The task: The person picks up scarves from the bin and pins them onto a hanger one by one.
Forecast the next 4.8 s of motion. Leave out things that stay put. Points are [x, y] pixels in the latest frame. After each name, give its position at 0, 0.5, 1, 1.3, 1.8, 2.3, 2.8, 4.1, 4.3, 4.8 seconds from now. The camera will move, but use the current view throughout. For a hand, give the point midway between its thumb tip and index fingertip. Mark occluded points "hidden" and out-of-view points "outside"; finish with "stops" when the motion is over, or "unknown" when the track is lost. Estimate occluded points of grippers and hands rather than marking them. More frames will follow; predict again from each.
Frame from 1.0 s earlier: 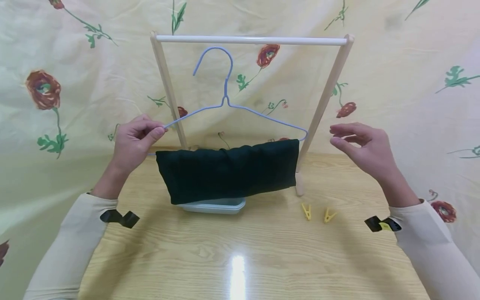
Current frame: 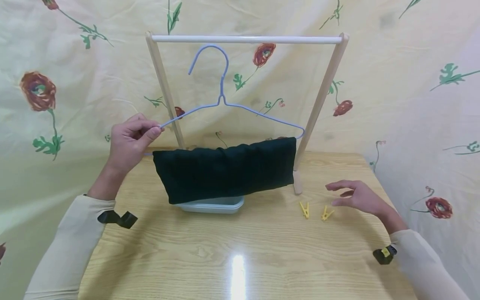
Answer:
blue wire hanger: [222, 98] [222, 97] [219, 97] [219, 99] [220, 99] [222, 99] [223, 99] [229, 100] [231, 100] [233, 99]
yellow clothespin: [326, 213] [326, 213] [326, 213] [325, 214] [324, 208] [320, 197] [317, 182] [278, 151] [268, 149] [237, 144]
left hand: [168, 129] [169, 129] [167, 128] [165, 129] [166, 131] [167, 131] [168, 130] [175, 131] stops
right hand: [337, 195] [336, 207] [333, 210] [333, 212] [334, 207] [331, 196] [331, 181] [294, 150] [283, 146] [250, 142]

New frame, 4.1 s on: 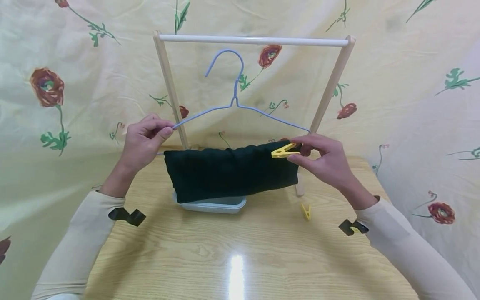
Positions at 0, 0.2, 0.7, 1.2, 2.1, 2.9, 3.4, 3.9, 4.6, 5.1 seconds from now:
blue wire hanger: [235, 100] [237, 100] [239, 99] [240, 97] [241, 94] [245, 97] [242, 98] [241, 97] [238, 98] [235, 97]
yellow clothespin: [283, 152] [273, 149] [243, 144] [208, 141] [183, 146] [180, 152] [178, 149] [178, 148] [175, 147] [173, 146]
right hand: [299, 151] [288, 147] [255, 142] [220, 139] [191, 141] [186, 146] [185, 150] [194, 147] [251, 136] [292, 150]

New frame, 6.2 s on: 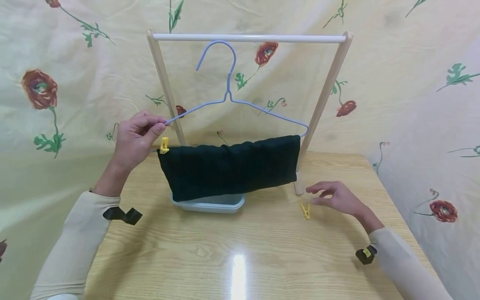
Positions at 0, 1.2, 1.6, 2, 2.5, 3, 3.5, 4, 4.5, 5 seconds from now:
yellow clothespin: [306, 211] [305, 211] [306, 213] [307, 206] [308, 191] [311, 173] [315, 154] [307, 143] [302, 137] [299, 137]
right hand: [317, 196] [313, 208] [315, 211] [317, 205] [321, 191] [326, 174] [331, 155] [326, 142] [320, 136] [315, 134]

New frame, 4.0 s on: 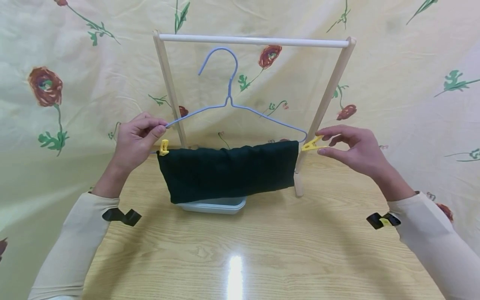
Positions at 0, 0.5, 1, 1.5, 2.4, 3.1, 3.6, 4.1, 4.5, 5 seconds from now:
blue wire hanger: [229, 99] [230, 100] [231, 101] [233, 102] [231, 103] [232, 106] [235, 107] [234, 106] [238, 107] [244, 105]
dark green scarf: [229, 172] [230, 172] [230, 173] [232, 174] [229, 174] [230, 176] [232, 176] [232, 176] [234, 176] [242, 174]
yellow clothespin: [164, 148] [164, 147] [165, 148] [166, 148] [166, 150] [167, 151] [170, 151] [170, 151] [173, 151] [182, 151]
yellow clothespin: [312, 144] [308, 139] [304, 139] [302, 144] [298, 141] [300, 145] [301, 146] [300, 147] [302, 149] [307, 148]
left hand: [173, 127] [173, 127] [174, 128] [175, 129] [175, 130] [177, 131] [178, 132] [179, 132] [185, 133] [193, 134]
right hand: [329, 144] [323, 138] [318, 137] [314, 142] [310, 142] [304, 119] [280, 120] [275, 126] [277, 125] [283, 121]

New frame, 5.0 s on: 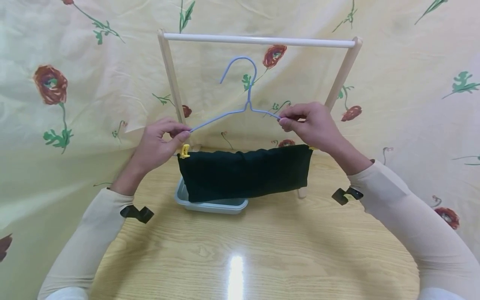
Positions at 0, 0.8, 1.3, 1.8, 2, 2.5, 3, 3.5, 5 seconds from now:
blue wire hanger: [248, 105] [262, 100] [277, 92] [289, 82] [292, 80] [301, 69] [297, 56] [289, 61] [271, 79]
dark green scarf: [245, 174] [255, 171] [267, 165] [278, 161] [281, 159] [288, 151] [285, 139] [279, 143] [267, 150]
yellow clothespin: [185, 151] [194, 143] [207, 131] [217, 123] [221, 119] [230, 105] [233, 86] [230, 90] [225, 100]
yellow clothespin: [311, 148] [324, 150] [338, 147] [351, 143] [355, 142] [364, 138] [355, 132] [344, 134] [319, 143]
left hand: [197, 133] [198, 120] [183, 108] [183, 112] [186, 116] [194, 119] stops
right hand: [287, 121] [300, 119] [315, 113] [328, 105] [330, 104] [338, 96] [332, 85] [321, 89] [300, 105]

